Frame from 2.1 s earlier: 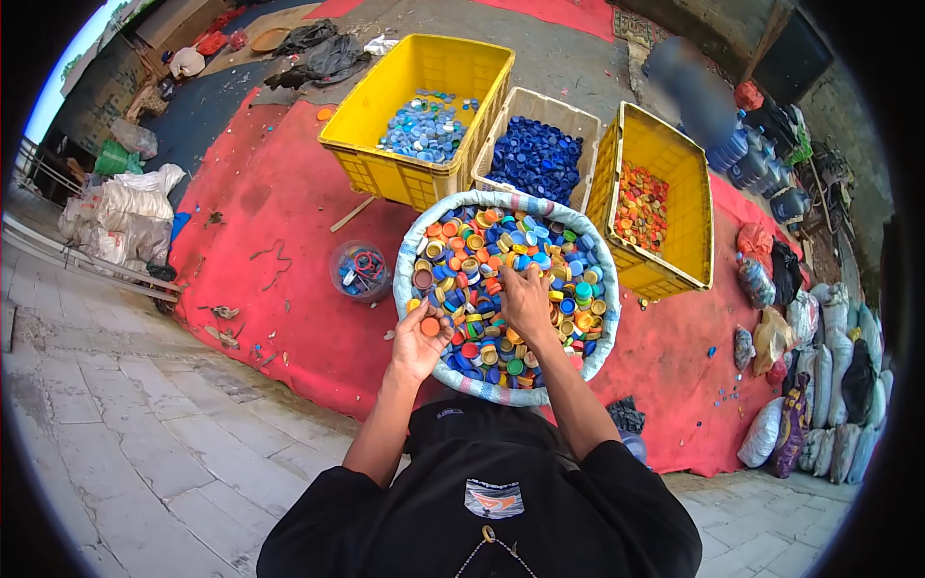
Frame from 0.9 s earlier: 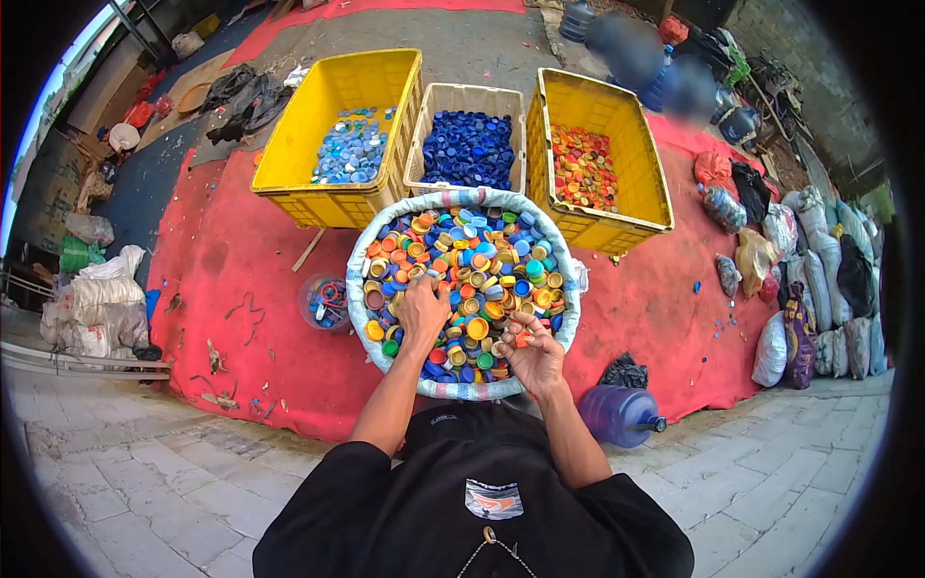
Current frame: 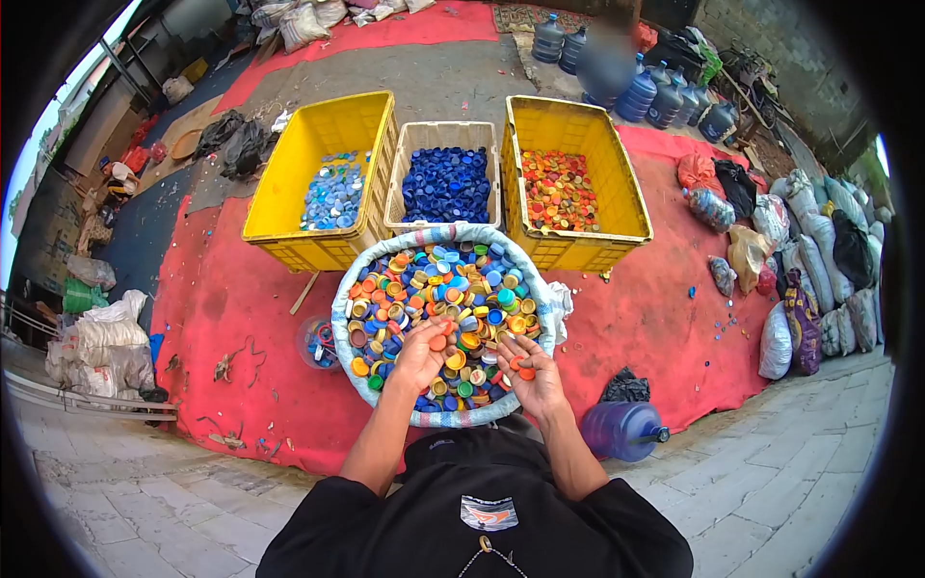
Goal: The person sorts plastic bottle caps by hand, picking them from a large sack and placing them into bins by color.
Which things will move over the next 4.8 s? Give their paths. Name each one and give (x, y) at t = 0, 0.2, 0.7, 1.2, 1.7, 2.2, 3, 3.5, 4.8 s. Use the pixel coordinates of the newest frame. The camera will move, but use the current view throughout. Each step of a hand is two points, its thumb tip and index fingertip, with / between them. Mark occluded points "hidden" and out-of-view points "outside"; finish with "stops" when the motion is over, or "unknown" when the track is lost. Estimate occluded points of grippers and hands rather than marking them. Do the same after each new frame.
orange bottle caps: (439, 341) (494, 347) (556, 341) hidden hidden hidden hidden hidden hidden
orange bottle caps: (522, 368) (553, 365) (589, 363) hidden hidden hidden hidden hidden hidden
yellow bottle caps: hidden hidden hidden hidden hidden hidden (529, 373) (533, 386) (346, 371)
left hand: (441, 324)/(448, 318) (496, 336)/(507, 325) (557, 330)/(567, 326) (489, 187)/(521, 203) (386, 335)/(392, 330) (400, 367)/(402, 366) (462, 352)/(444, 335) (477, 342)/(457, 326) (318, 406)/(328, 406)
right hand: (520, 361)/(516, 335) (548, 351)/(545, 328) (602, 348)/(588, 339) (627, 245)/(614, 249) (554, 343)/(568, 323) (458, 376)/(461, 337) (553, 362)/(536, 358) (557, 372)/(543, 373) (357, 375)/(338, 353)

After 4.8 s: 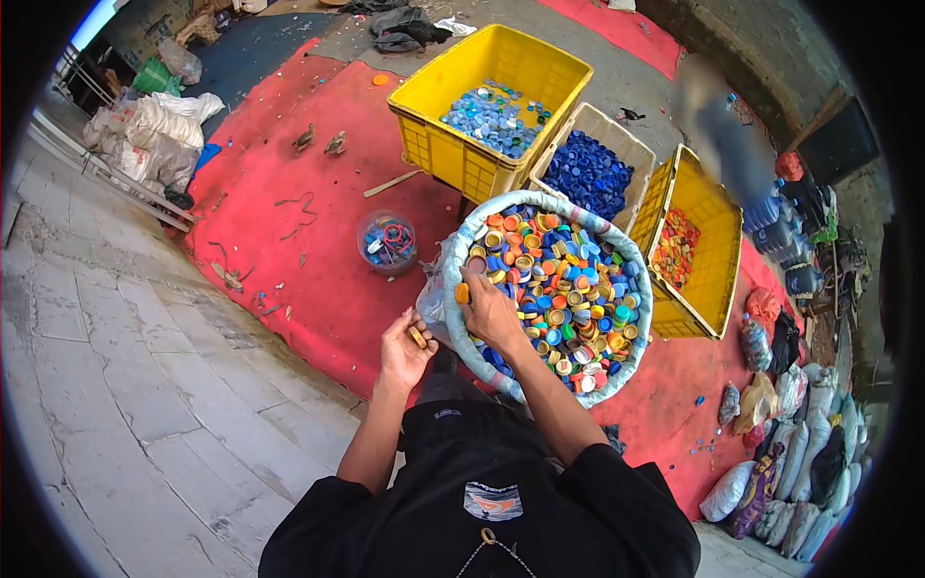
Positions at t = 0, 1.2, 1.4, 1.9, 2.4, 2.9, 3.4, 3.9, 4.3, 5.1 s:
yellow bottle caps: (462, 293) (572, 350) (580, 372) (597, 384) (597, 378) (630, 391) (652, 406) hidden hidden hidden
yellow bottle caps: (418, 337) hidden hidden hidden hidden (594, 359) (648, 366) hidden hidden hidden
left hand: (406, 311)/(416, 317) (503, 266)/(493, 257) (529, 237)/(526, 218) (552, 230)/(548, 209) (567, 239)/(558, 246) (603, 342)/(614, 350) (658, 350)/(662, 362) (634, 240)/(639, 250) (528, 312)/(532, 314) (558, 326)/(552, 321)
right hand: (470, 304)/(466, 272) (582, 344)/(572, 332) (597, 369)/(582, 348) (612, 387)/(600, 363) (611, 381)/(600, 354) (636, 406)/(640, 372) (663, 410)/(660, 393) (694, 358)/(695, 348) (614, 360)/(631, 348) (616, 337)/(637, 318)

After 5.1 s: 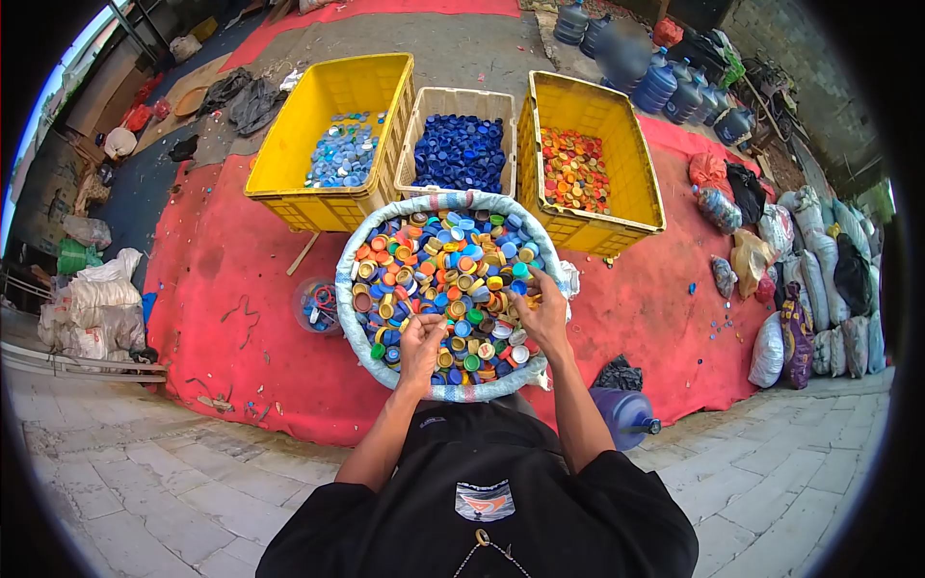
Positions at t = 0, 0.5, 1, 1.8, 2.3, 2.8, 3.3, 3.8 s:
dark blue bottle caps: hidden (557, 356) (553, 358) (554, 335) (556, 345) (559, 356) (561, 368) (585, 381)
dark blue bottle caps: hidden hidden hidden (449, 277) (436, 337) hidden hidden hidden
left hand: (445, 321)/(440, 319) (487, 272)/(502, 254) (489, 282)/(497, 261) (442, 271)/(449, 267) (431, 310)/(435, 325) (508, 331)/(494, 320) (477, 318)/(464, 306) (545, 332)/(550, 313)
right hand: (516, 299)/(529, 269) (576, 340)/(555, 328) (567, 344)/(550, 330) (539, 330)/(548, 323) (518, 313)/(543, 305) (504, 341)/(531, 297) (558, 349)/(558, 325) (602, 381)/(591, 357)

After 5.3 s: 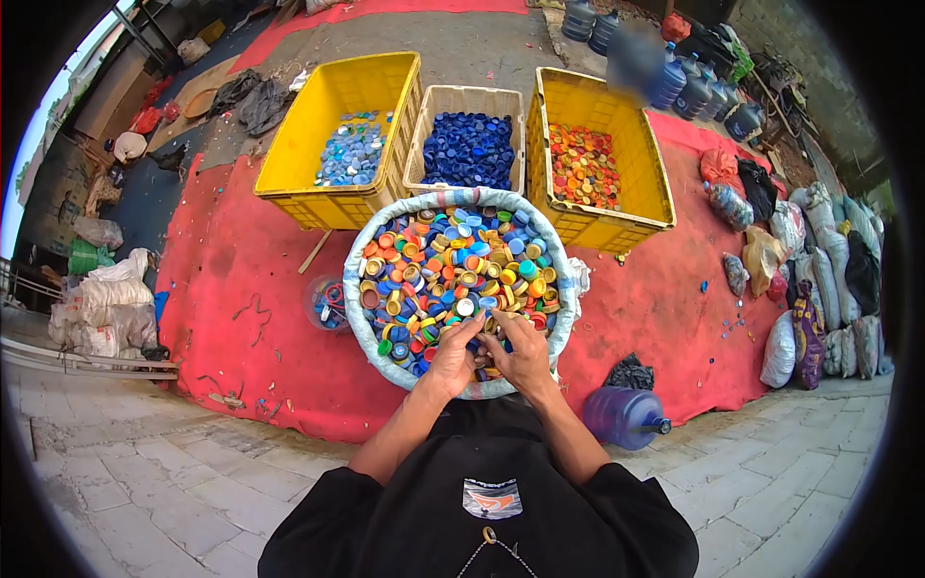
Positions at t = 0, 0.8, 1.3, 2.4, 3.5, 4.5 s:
dark blue bottle caps: hidden (519, 345) (516, 299) hidden hidden hidden
dark blue bottle caps: hidden (450, 338) (466, 279) hidden hidden hidden
left hand: (478, 314)/(488, 319) (455, 320)/(454, 313) (461, 264)/(470, 264) (441, 332)/(435, 325) (473, 337)/(463, 313) (381, 334)/(390, 335)
right hand: (487, 337)/(495, 309) (524, 322)/(513, 310) (533, 285)/(515, 274) (478, 309)/(498, 285) (577, 330)/(557, 324) (458, 304)/(454, 290)

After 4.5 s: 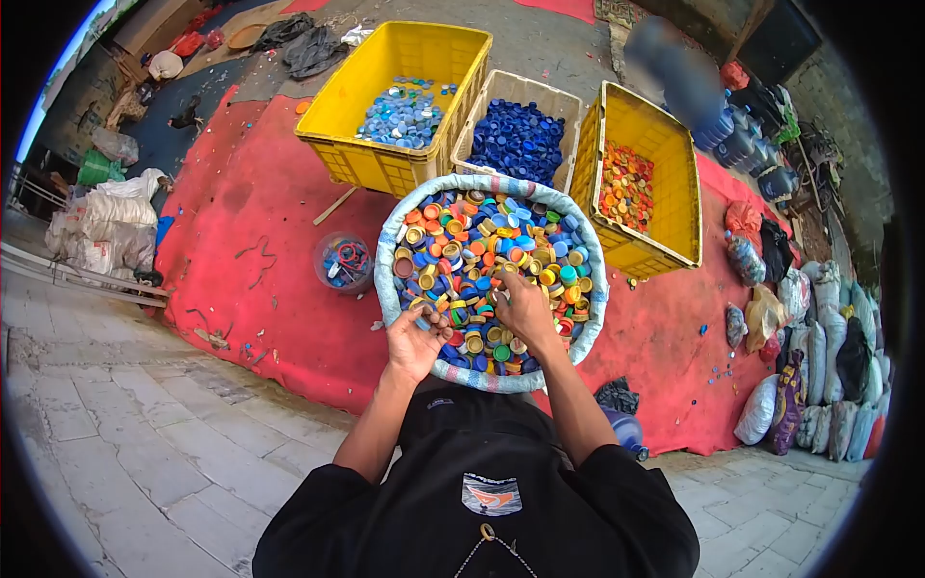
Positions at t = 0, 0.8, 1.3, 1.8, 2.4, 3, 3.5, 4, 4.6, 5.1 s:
light blue bottle caps: hidden (499, 295) (568, 341) (569, 356) (530, 331) (422, 132) hidden hidden hidden hidden
light blue bottle caps: (423, 324) hidden hidden (530, 242) (467, 266) (372, 122) hidden hidden hidden hidden
left hand: (417, 308)/(426, 311) (442, 295)/(438, 301) (524, 248)/(531, 229) (527, 253)/(541, 233) (458, 241)/(478, 253) (341, 106)/(383, 119) (404, 222)/(404, 218) (411, 282)/(399, 264) (421, 269)/(415, 236) (425, 266)/(411, 239)
right hand: (502, 294)/(500, 279) (499, 281)/(505, 262) (583, 330)/(569, 314) (582, 347)/(570, 328) (540, 334)/(527, 304) (456, 132)/(446, 132) (539, 262)/(543, 245) (534, 333)/(534, 322) (524, 337)/(521, 323) (519, 334)/(514, 320)

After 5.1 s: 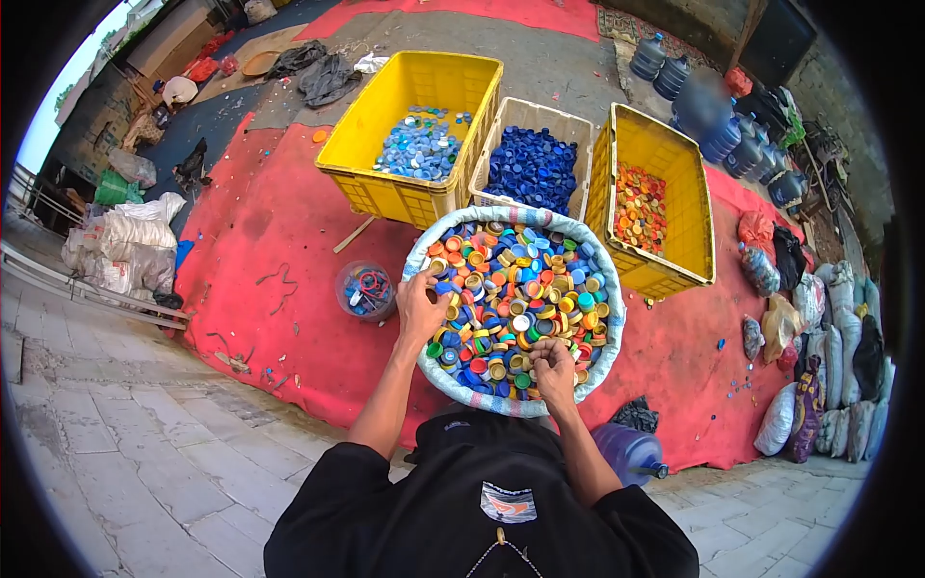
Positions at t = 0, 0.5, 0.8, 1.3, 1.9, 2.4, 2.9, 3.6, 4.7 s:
dark blue bottle caps: (432, 295) (392, 336) (388, 359) (401, 347) hidden hidden (415, 324) (401, 362) (493, 354)
left hand: (449, 297)/(435, 272) (373, 319)/(386, 322) (375, 338)/(384, 341) (401, 324)/(402, 323) (426, 336)/(416, 326) (444, 325)/(431, 305) (401, 307)/(423, 305) (388, 337)/(400, 339) (501, 321)/(512, 327)
right hand: (539, 361)/(535, 347) (450, 292)/(462, 269) (434, 282)/(449, 254) (438, 280)/(450, 251) (464, 282)/(482, 265) (535, 345)/(516, 335) (483, 352)/(488, 343) (433, 326)/(441, 307) (523, 337)/(541, 300)

